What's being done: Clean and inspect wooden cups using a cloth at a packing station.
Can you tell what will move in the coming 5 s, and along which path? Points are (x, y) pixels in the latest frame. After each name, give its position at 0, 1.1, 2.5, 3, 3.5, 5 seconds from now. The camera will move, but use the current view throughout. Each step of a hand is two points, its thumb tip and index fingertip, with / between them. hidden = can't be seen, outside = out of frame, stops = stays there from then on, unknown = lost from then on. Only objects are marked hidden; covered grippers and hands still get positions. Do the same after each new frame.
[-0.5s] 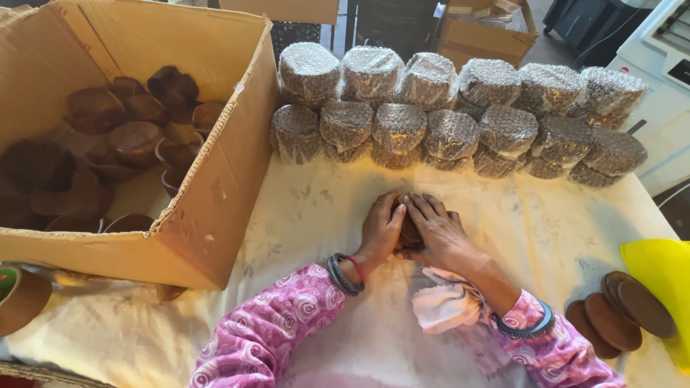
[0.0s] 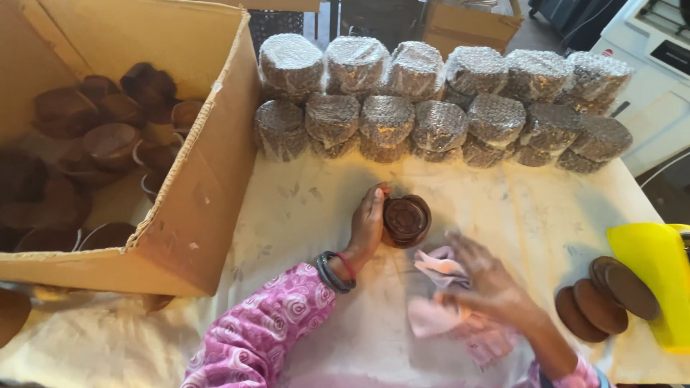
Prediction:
nested dark wooden cups: (405, 221) (408, 220) (426, 228) (420, 228) stops
pink cloth: (455, 305) (537, 254) stops
left hand: (378, 192)/(387, 186) (392, 197)/(394, 189) (415, 216)/(409, 193) (404, 210)/(400, 193) (410, 215)/(402, 190) unknown
right hand: (439, 295)/(451, 230) (403, 247)/(402, 200) (430, 217)/(438, 199) (448, 197)/(442, 201) (440, 210)/(435, 204) (438, 212)/(435, 208)

